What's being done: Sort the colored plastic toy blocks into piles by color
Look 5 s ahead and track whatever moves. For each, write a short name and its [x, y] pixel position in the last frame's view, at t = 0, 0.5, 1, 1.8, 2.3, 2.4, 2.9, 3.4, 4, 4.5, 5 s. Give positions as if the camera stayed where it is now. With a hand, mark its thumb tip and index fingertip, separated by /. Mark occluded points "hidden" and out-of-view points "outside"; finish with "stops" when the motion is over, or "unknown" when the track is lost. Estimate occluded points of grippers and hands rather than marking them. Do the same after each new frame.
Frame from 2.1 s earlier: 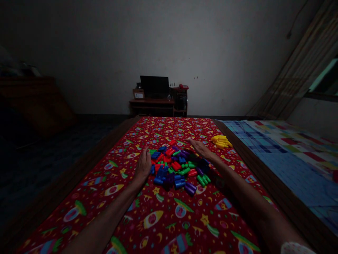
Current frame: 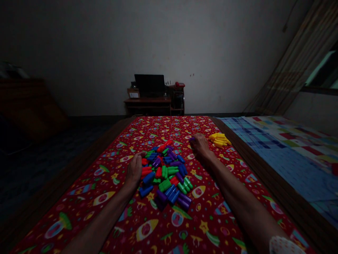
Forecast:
purple toy block: [171, 153] [171, 151] [193, 139] [195, 139] [195, 140] hidden hidden hidden hidden hidden hidden
purple toy block: hidden hidden hidden [174, 158] [177, 155] [187, 143] [198, 140] [198, 142] hidden hidden hidden
purple toy block: hidden hidden [170, 149] [170, 149] [170, 149] [170, 149] [170, 149] [170, 148] [198, 137] stops
right hand: [191, 141]/[190, 139] [172, 156]/[165, 150] [188, 138]/[184, 134] [195, 135]/[192, 131] [177, 160]/[174, 156] [186, 146]/[183, 143] [197, 138]/[195, 138] [171, 152]/[169, 149] [200, 134]/[199, 139] [182, 156]/[181, 160] [181, 156]/[180, 155]

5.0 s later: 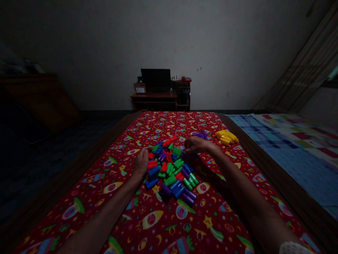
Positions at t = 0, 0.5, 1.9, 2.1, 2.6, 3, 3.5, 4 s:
purple toy block: [184, 152] [203, 133] [203, 135] [203, 135] hidden hidden hidden hidden
purple toy block: [162, 157] [162, 157] [170, 144] [172, 142] [184, 136] [199, 133] [202, 134] hidden
purple toy block: [185, 174] [185, 174] [185, 174] [185, 174] [185, 174] [185, 174] [184, 168] [200, 142]
left hand: [146, 150]/[152, 149] [146, 150]/[152, 150] [168, 147]/[169, 143] [170, 147]/[170, 142] [169, 143]/[170, 142] [157, 139]/[160, 139] [156, 138]/[160, 141] [158, 138]/[160, 142]
right hand: [186, 151]/[185, 150] [205, 137]/[205, 136] [184, 145]/[181, 148] [181, 146]/[176, 140] [188, 139]/[184, 138] [199, 133]/[198, 134] [186, 165]/[188, 167] [198, 141]/[196, 143]

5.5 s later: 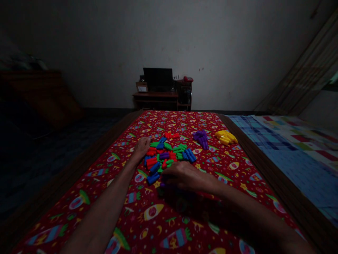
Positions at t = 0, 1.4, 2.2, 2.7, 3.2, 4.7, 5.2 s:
purple toy block: [164, 185] [205, 141] [205, 139] hidden hidden hidden hidden
purple toy block: [164, 156] [164, 156] [169, 149] [200, 127] hidden hidden hidden
heap of mixed-color toy blocks: [167, 158] [167, 158] [167, 158] [167, 158] [167, 158] [166, 163] [169, 169]
left hand: [149, 138]/[152, 141] [149, 139]/[153, 142] [149, 139]/[153, 142] [149, 139]/[153, 142] [149, 140]/[153, 142] [149, 138]/[152, 138] [172, 147]/[174, 145]
right hand: [169, 180]/[163, 177] [204, 144]/[205, 145] [171, 152]/[167, 152] [200, 129]/[198, 128] [191, 141]/[192, 145] [168, 130]/[167, 130] [175, 149]/[171, 144]

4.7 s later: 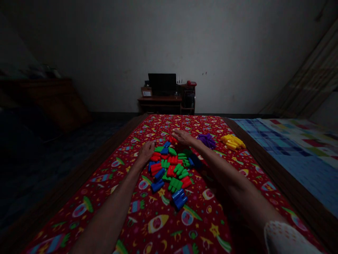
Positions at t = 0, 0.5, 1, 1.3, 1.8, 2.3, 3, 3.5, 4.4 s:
purple toy block: [196, 204] [196, 204] [204, 153] [203, 151] [207, 143] [206, 143] hidden hidden hidden
blue toy block: hidden hidden hidden [200, 170] [200, 170] [200, 170] [197, 166] [198, 169] [239, 156]
heap of mixed-color toy blocks: [171, 169] [175, 177] [177, 188] stops
left hand: [154, 143]/[157, 143] [177, 152]/[179, 150] [164, 162]/[168, 156] [155, 162]/[160, 157] [154, 163]/[161, 162] [156, 163]/[161, 162] [156, 164]/[161, 162] [156, 163]/[161, 161] [159, 162]/[160, 159]
right hand: [173, 135]/[172, 134] [180, 154]/[176, 149] [200, 153]/[194, 150] [205, 156]/[201, 152] [208, 146]/[206, 147] [207, 147]/[205, 147] [195, 169]/[191, 162] [200, 174]/[199, 171] [238, 159]/[237, 158]

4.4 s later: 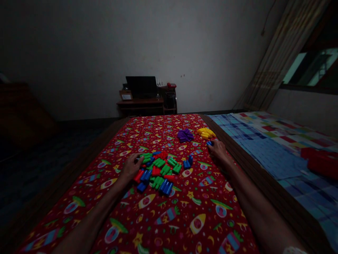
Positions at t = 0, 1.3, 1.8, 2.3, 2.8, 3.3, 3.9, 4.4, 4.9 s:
blue toy block: [186, 164] [185, 162] [217, 140] [215, 143] [215, 143] [215, 143] hidden hidden hidden
blue toy block: [166, 188] [166, 188] [166, 188] [166, 188] [168, 180] [170, 172] [202, 144] [209, 145] [214, 146]
blue toy block: [146, 176] [146, 176] [146, 176] [146, 176] [146, 176] [152, 167] [153, 167] [154, 166] [154, 165]
left hand: [144, 156]/[144, 155] [139, 156]/[144, 156] [139, 155]/[145, 156] [139, 156]/[144, 156] [143, 157]/[145, 158] [151, 169]/[156, 162] [156, 163]/[155, 155] stops
right hand: [209, 145]/[209, 145] [186, 162]/[185, 160] [215, 142]/[215, 137] [172, 164]/[168, 162] [166, 189]/[159, 180] [174, 171]/[167, 169] [203, 142]/[200, 141] [202, 147]/[200, 147] unknown

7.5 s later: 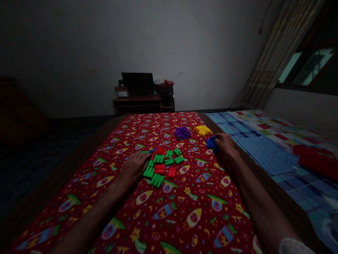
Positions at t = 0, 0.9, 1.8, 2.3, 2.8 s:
blue toy block: [147, 157] [195, 134] [212, 141] hidden hidden
blue toy block: [153, 150] [153, 150] [155, 145] [196, 140] [214, 141]
left hand: [148, 162]/[151, 156] [149, 154]/[151, 150] [156, 146]/[158, 145] [148, 158]/[149, 158] unknown
right hand: [217, 139]/[214, 136] [197, 139]/[194, 136] [186, 148]/[183, 147] [198, 143]/[197, 145] [215, 135]/[213, 137]

